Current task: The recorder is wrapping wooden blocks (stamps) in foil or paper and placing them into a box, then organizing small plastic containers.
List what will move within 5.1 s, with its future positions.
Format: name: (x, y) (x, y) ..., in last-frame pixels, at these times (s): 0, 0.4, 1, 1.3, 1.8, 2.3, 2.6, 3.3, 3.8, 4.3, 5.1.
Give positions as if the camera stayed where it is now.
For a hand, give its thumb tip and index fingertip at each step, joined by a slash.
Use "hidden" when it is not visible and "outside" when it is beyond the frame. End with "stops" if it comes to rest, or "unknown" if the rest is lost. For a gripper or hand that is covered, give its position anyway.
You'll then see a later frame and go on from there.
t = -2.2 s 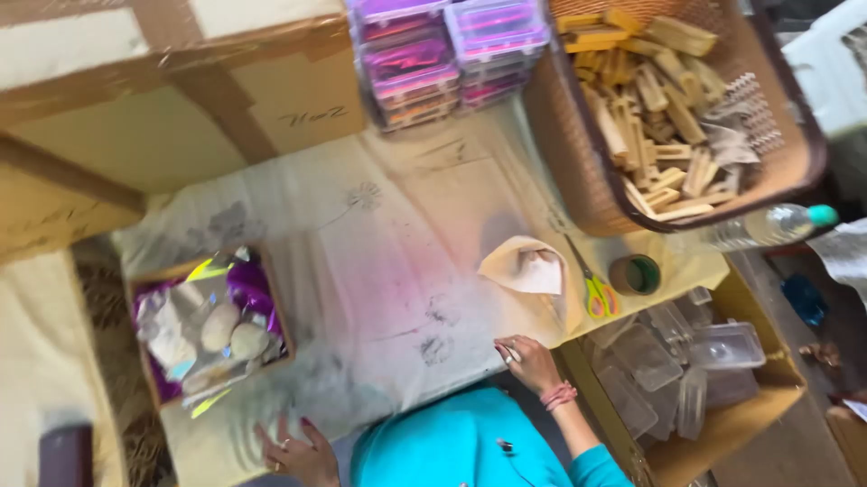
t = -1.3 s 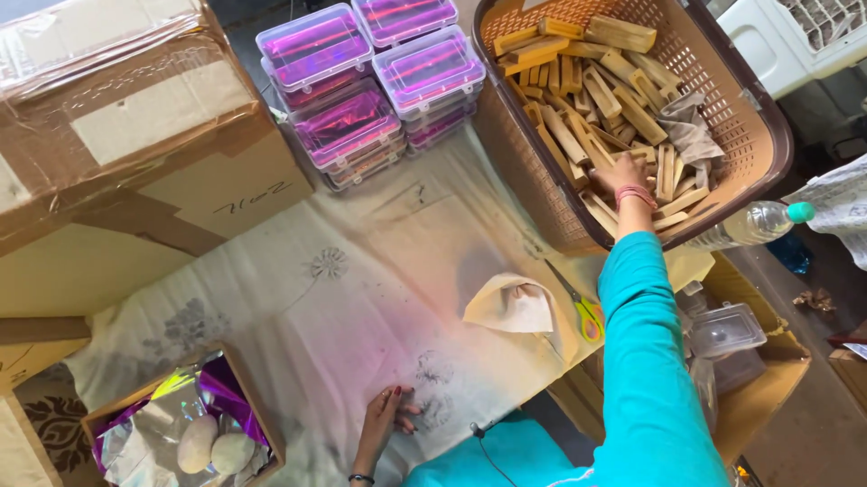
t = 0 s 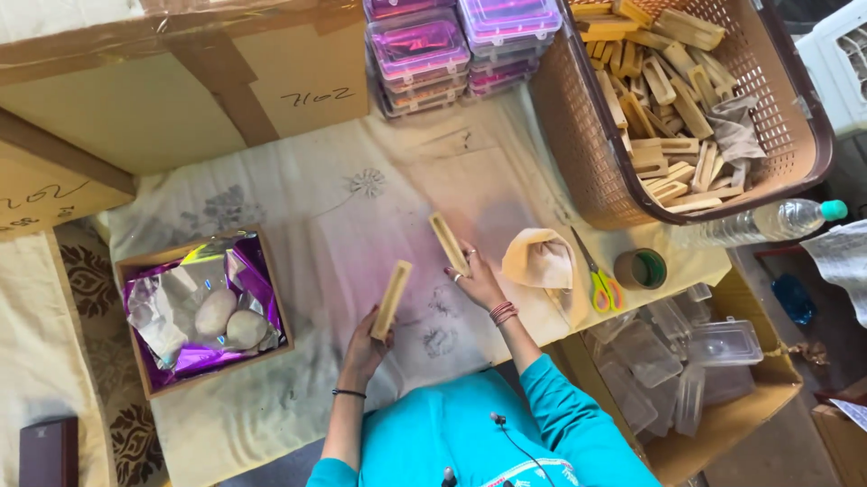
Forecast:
slotted wooden block: (392, 300) (391, 289) (404, 331) (395, 321) (388, 316) (392, 276) (388, 249) (414, 296) (407, 302) (378, 255) (368, 271)
cream wiping cloth: (539, 261) (538, 258) (415, 298) (386, 291) (391, 270) (425, 252) (379, 285) (402, 240) (403, 245) (383, 292) (399, 284)
left hand: (374, 310)/(387, 306) (375, 300)/(387, 296) (397, 317)/(411, 319) (377, 306)/(398, 317) (371, 299)/(391, 307) (378, 302)/(388, 282) (413, 314)/(406, 293) (394, 299)/(404, 288) (384, 296)/(412, 303) (335, 284)/(332, 271) (371, 290)/(363, 272)
right hand: (446, 270)/(457, 242) (545, 254)/(544, 244) (419, 294)/(412, 286) (408, 307)/(396, 302) (413, 274)/(409, 269) (440, 264)/(438, 250) (401, 286)/(399, 251) (427, 240)/(411, 234) (418, 248)/(415, 230) (409, 305)/(404, 276) (414, 302)/(391, 276)

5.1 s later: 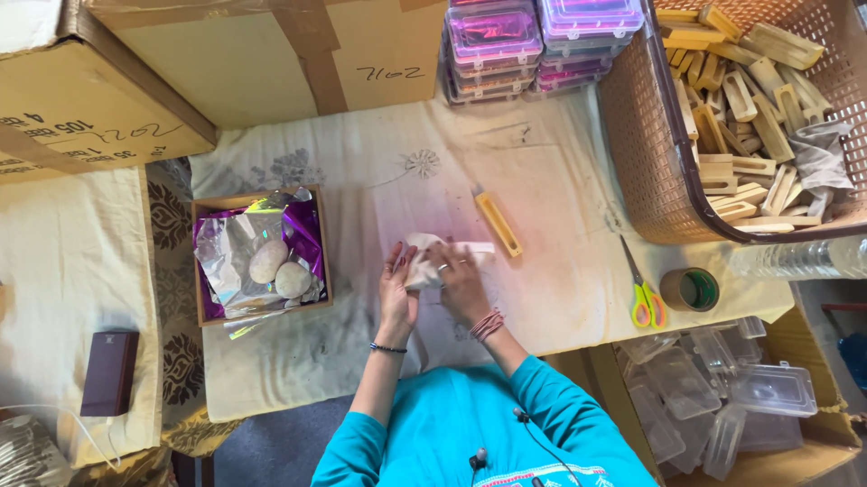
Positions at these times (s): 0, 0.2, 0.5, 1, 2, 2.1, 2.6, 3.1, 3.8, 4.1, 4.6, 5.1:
slotted wooden block: (405, 243) (402, 247) (398, 252) (423, 257) (438, 272) (438, 269) (405, 219) (444, 243) (370, 238) stops
slotted wooden block: (499, 223) (499, 223) (499, 223) (499, 223) (499, 223) (499, 223) (499, 223) (499, 223) (491, 208) (475, 223) (421, 252) (418, 282)
cream wiping cloth: (433, 260) (430, 261) (473, 237) (451, 208) (435, 233) (434, 234) (415, 249) (475, 229) (502, 207) (478, 244) (424, 240) (421, 248)
left hand: (405, 262)/(400, 245) (394, 260)/(388, 241) (372, 260)/(355, 239) (407, 264)/(379, 235) (420, 266)/(413, 259) (421, 259)/(416, 253) (400, 241)/(389, 236) (416, 248)/(422, 240) (377, 266)/(354, 251) (422, 258)/(400, 239) (424, 248)/(407, 218) (402, 231)/(408, 211)
right hand: (445, 279)/(427, 251) (429, 281)/(411, 251) (495, 232)/(496, 215) (436, 242)/(431, 234) (468, 220)/(457, 217) (466, 221)/(458, 217) (430, 255)/(427, 243) (488, 226)/(481, 222) (507, 224)/(509, 205) (477, 240)/(486, 221) (434, 252)/(421, 225) (434, 266)/(420, 243)

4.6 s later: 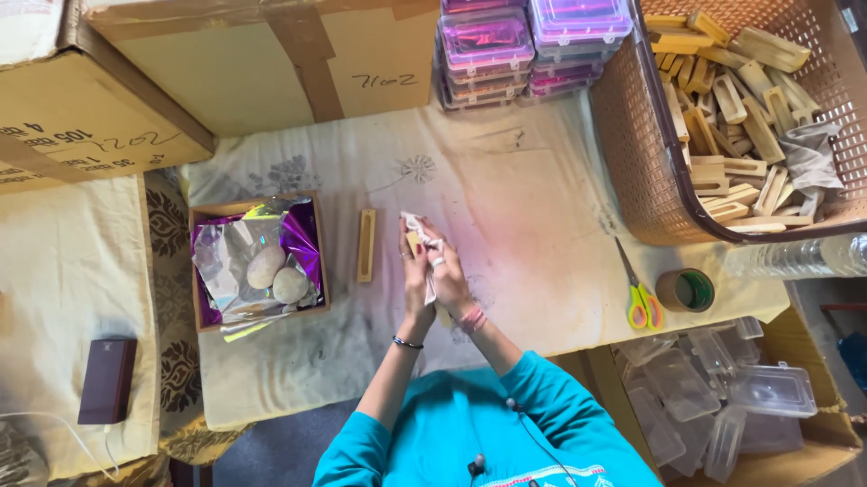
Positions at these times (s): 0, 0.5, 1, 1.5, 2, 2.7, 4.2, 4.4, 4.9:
slotted wooden block: (366, 245) (366, 245) (366, 245) (366, 245) (366, 245) (366, 245) (431, 272) (432, 274) (425, 265)
slotted wooden block: (415, 246) (417, 276) (421, 276) (453, 235) (439, 228) (436, 230) (438, 248) (433, 250) (430, 262)
cream wiping cloth: (421, 241) (418, 248) (421, 248) (483, 205) (439, 186) (426, 217) (512, 243) stops
left hand: (421, 248)/(404, 219) (399, 233)/(405, 213) (403, 233)/(411, 216) (430, 240)/(436, 234) (442, 245)/(426, 218) (417, 255)/(406, 236) (418, 282)/(413, 263) (420, 289)/(406, 274) (420, 288)/(407, 265)
right hand: (431, 252)/(418, 226) (432, 266)/(417, 244) (434, 273)/(424, 248) (475, 216)/(479, 193) (440, 205)/(442, 179) (459, 198)/(437, 200) (456, 281)/(444, 259) (453, 274)/(449, 252) (449, 254)/(437, 236)

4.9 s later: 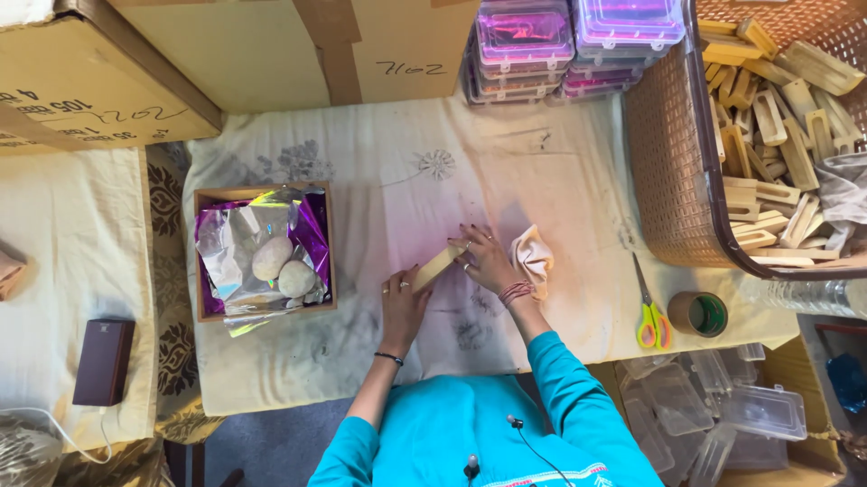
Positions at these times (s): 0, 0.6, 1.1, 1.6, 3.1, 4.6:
purple and silver foil sheet: hidden hidden (305, 224) (317, 249) (439, 294) (408, 200)
left hand: (427, 292)/(415, 267) (414, 278)/(413, 259) (315, 220)/(287, 198) (337, 241)/(326, 253) (415, 239)/(418, 240) (422, 218)/(403, 182)
right hand: (460, 259)/(450, 239) (475, 275)/(463, 256) (476, 279)/(502, 252) (419, 264)/(423, 247) (463, 261)/(470, 254) (471, 275)/(467, 257)

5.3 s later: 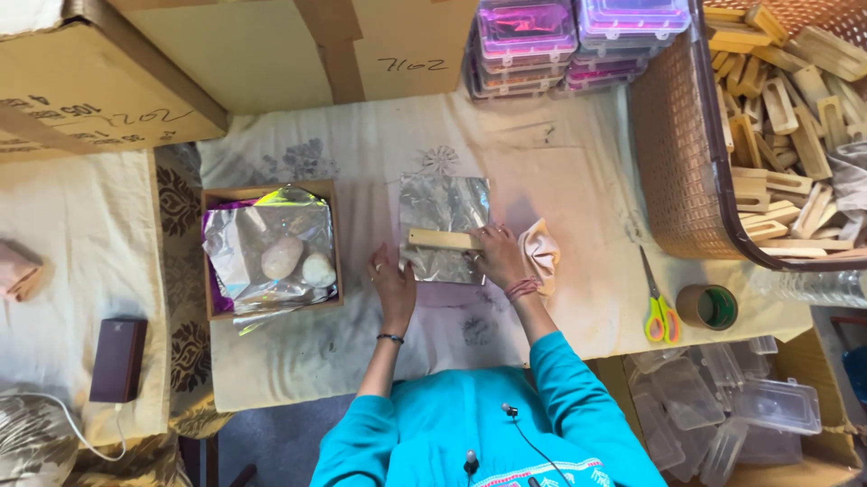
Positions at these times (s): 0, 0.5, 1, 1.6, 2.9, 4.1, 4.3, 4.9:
slotted wooden block: (443, 239) (440, 236) (437, 238) (439, 247) (457, 229) (459, 234) stops
purple and silver foil sheet: (444, 227) (441, 227) (437, 225) (432, 245) (440, 229) (435, 226) (427, 222) (440, 225)
left hand: (407, 264)/(383, 245) (409, 269)/(400, 273) (419, 279)/(412, 282) (438, 280)/(437, 278) (429, 243)/(421, 241) (430, 238)/(436, 231) (432, 240)/(438, 225) (446, 241)/(455, 227)
right hand: (473, 254)/(470, 231) (464, 251)/(463, 230) (469, 249)/(463, 227) (463, 251)/(459, 229) (473, 216)/(476, 213) (471, 217)/(480, 190) (449, 225)/(468, 180) (484, 199)/(480, 188)

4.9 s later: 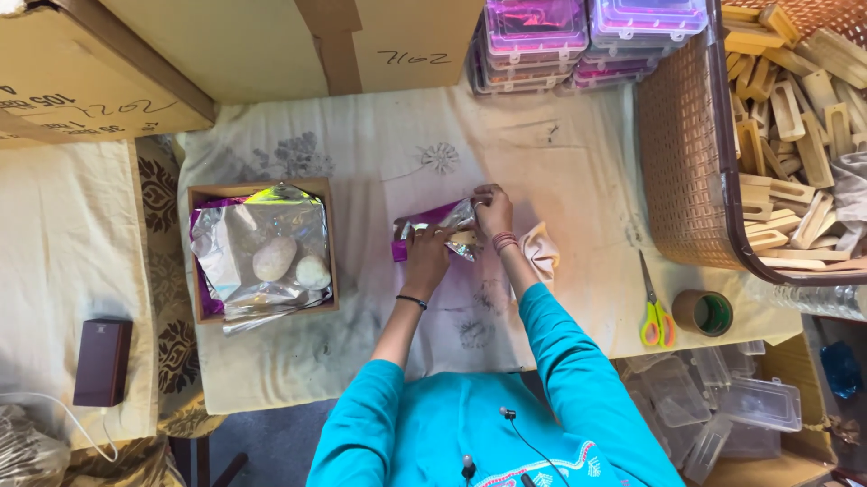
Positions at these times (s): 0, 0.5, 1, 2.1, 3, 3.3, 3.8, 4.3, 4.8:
purple and silver foil sheet: (436, 227) (430, 222) (434, 236) (430, 236) (435, 224) (435, 229) (434, 229) (431, 236) (438, 246)
left hand: (442, 245)/(452, 230) (449, 241)/(449, 235) (449, 238)/(439, 243) (445, 234)/(438, 231) (438, 267)/(435, 243) (434, 267)/(433, 247) (434, 269)/(433, 251) (434, 267)/(431, 244) (434, 265)/(414, 237)
right hand: (482, 202)/(478, 190) (457, 238)/(461, 221) (469, 245)/(471, 232) (452, 268)/(456, 263) (464, 259)/(452, 237) (463, 262)/(451, 245) (448, 224)/(479, 203) (461, 240)/(461, 227) (467, 257)/(459, 240)

